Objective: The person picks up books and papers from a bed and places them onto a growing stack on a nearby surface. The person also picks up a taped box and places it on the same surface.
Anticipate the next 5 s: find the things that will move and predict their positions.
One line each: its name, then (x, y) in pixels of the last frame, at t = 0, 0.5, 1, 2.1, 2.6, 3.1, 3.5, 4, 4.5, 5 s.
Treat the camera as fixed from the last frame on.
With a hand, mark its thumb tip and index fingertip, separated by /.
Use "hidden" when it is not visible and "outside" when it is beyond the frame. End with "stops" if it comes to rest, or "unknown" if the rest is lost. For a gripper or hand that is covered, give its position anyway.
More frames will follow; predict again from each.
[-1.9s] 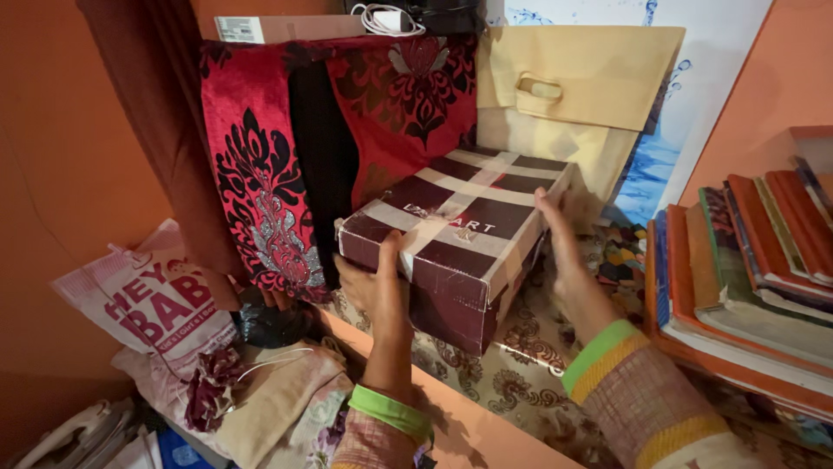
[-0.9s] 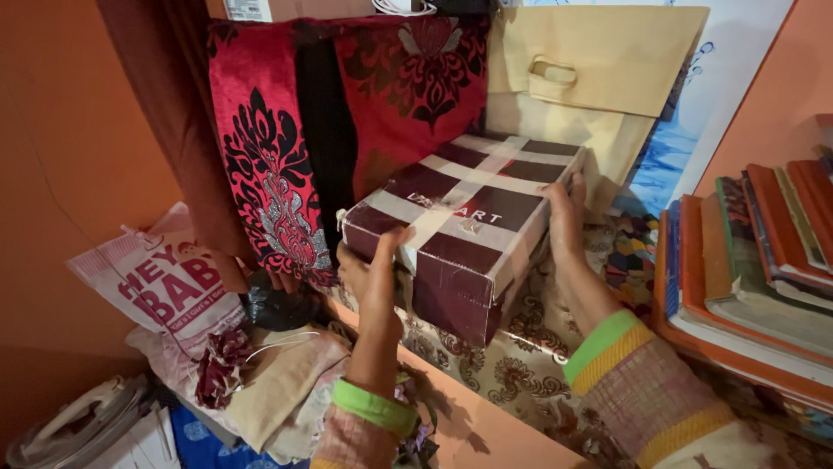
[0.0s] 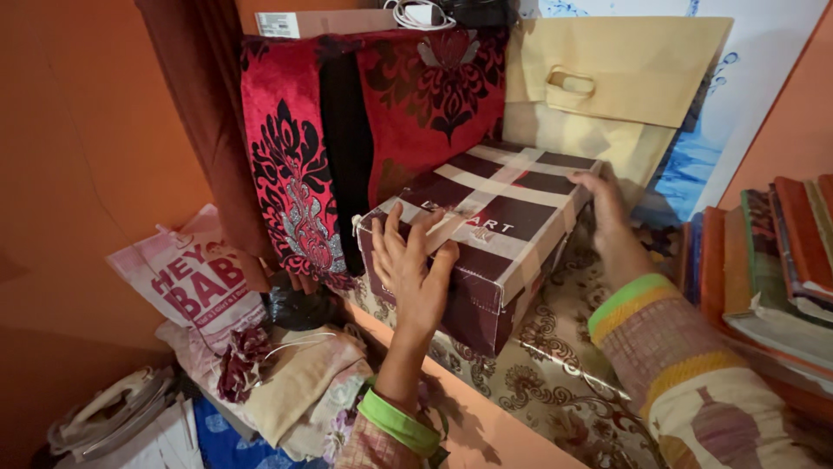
taped maroon shoebox: (479, 234) (478, 234) (477, 231) (489, 219) (490, 215) (496, 224) stops
left hand: (454, 248)/(439, 217) (448, 241)/(426, 211) (504, 268)/(427, 216) (534, 275)/(438, 212) (419, 217)/(379, 212) (387, 213)/(386, 231) (386, 199)/(368, 205) (399, 172)/(379, 165) (390, 188)/(377, 201) (387, 201)/(379, 203)
right hand: (574, 179)/(586, 162) (569, 174)/(574, 170) (544, 196)/(579, 170) (542, 200)/(588, 191) (508, 207)/(513, 186) (493, 224)/(504, 211) (419, 250)/(435, 206) (411, 256)/(424, 196) (410, 258)/(411, 199) (410, 256)/(408, 196)

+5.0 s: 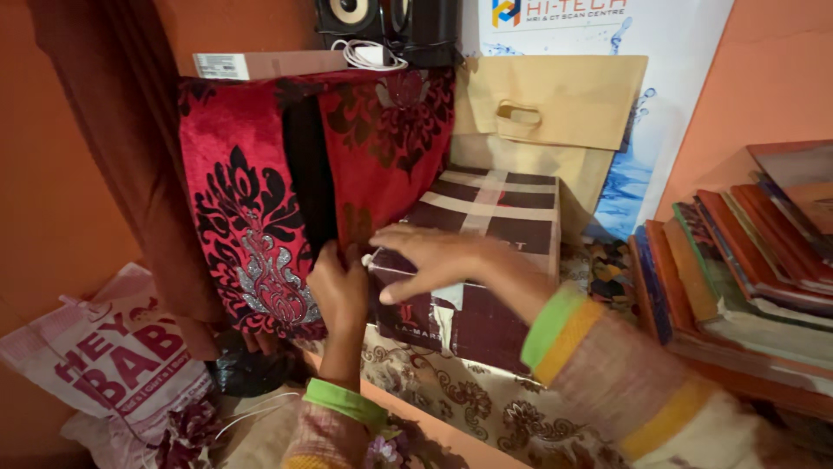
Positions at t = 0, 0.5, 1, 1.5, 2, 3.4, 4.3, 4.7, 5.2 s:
taped maroon shoebox: (471, 261) (471, 261) (479, 264) (477, 265) (475, 263) (451, 252) (456, 252) (470, 255) (470, 255)
left hand: (352, 244)/(342, 247) (378, 234)/(365, 243) (386, 252)/(377, 243) (353, 251)/(363, 263) (349, 285)/(343, 288) (354, 302)/(349, 291) (379, 317)/(355, 295) (379, 364)/(366, 351) (308, 452)/(303, 441)
right hand: (388, 303)/(376, 237) (515, 223)/(522, 203) (535, 235)/(556, 199) (539, 239)/(559, 210) (541, 238)/(573, 218) (513, 225)/(532, 206) (518, 222)/(542, 209) (487, 240)/(515, 203) (392, 376)/(381, 335)

